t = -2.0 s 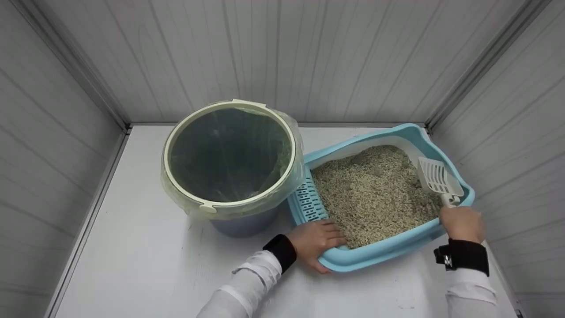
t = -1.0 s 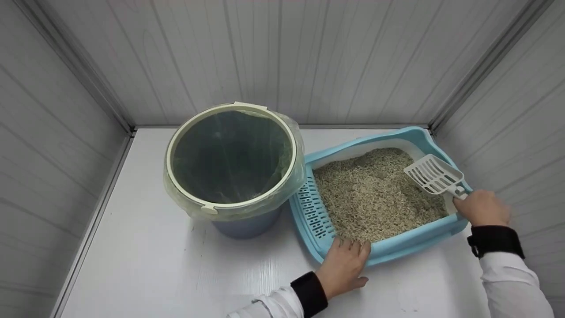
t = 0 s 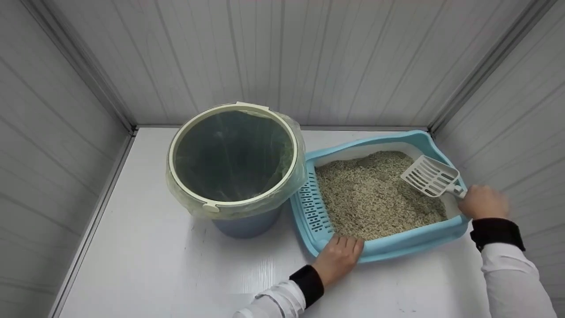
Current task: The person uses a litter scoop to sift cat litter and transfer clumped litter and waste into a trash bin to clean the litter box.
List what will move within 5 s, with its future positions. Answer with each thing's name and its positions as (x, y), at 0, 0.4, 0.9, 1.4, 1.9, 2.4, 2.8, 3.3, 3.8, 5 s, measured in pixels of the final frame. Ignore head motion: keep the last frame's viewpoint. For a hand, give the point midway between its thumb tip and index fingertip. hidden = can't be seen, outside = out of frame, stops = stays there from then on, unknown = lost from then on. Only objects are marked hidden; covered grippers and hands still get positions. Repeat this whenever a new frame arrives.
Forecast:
white slotted litter scoop: (434, 178) (434, 178) (436, 176) (437, 174) (441, 178) (432, 184) (414, 198) (404, 193) (393, 189) hidden
left hand: (354, 240) (354, 242) (354, 242) (353, 241) (355, 248) (348, 253) (346, 252) (348, 252) (347, 253) (166, 192)
right hand: (464, 202) (466, 203) (465, 205) (466, 205) (461, 200) (446, 195) (433, 203) (419, 201) (407, 196) unknown

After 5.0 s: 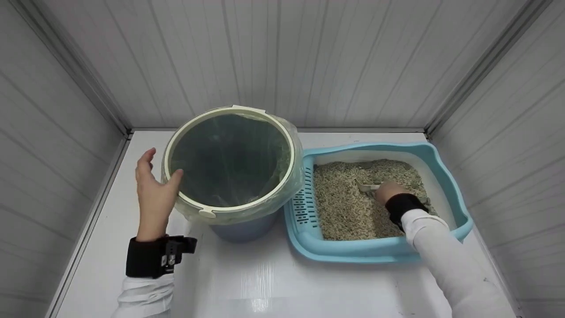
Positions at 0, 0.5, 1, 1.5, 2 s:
white slotted litter scoop: hidden hidden hidden (373, 174) (356, 175)

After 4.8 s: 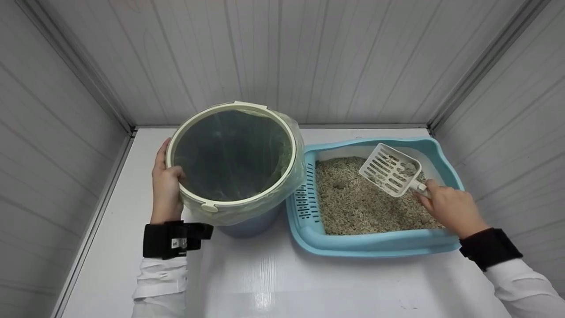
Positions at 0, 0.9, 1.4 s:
white slotted litter scoop: (393, 172) (390, 161) (366, 134)
gray litter clump: (407, 170) (402, 161) (380, 129)
right hand: (419, 194) (420, 178) (406, 150)

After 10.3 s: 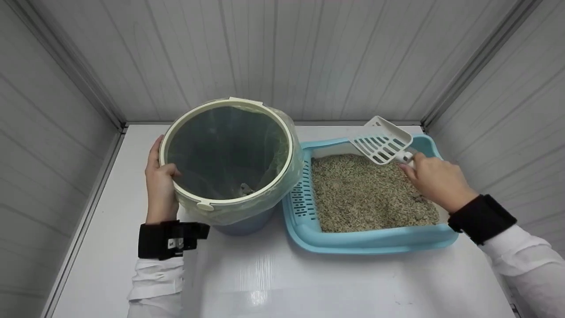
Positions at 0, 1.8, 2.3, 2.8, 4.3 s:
gray litter clump: (419, 199) hidden hidden hidden (416, 186)

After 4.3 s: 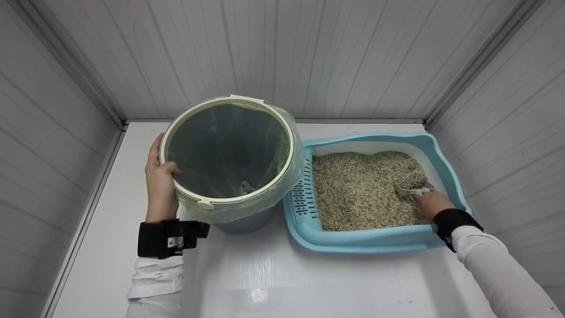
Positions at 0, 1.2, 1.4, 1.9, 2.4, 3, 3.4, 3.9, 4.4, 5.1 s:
white slotted litter scoop: (413, 185) (408, 162) (412, 158) (417, 146) (420, 143) (400, 157) (396, 159) (389, 166) (390, 166) (378, 152)
gray litter clump: (418, 185) (411, 160) (420, 154) (424, 152) (424, 151) (405, 162) (394, 169) (391, 169) (394, 163) (374, 150)
right hand: (417, 203) (418, 192) (422, 188) (423, 180) (425, 176) (420, 185) (415, 189) (406, 193) (409, 193) (404, 180)

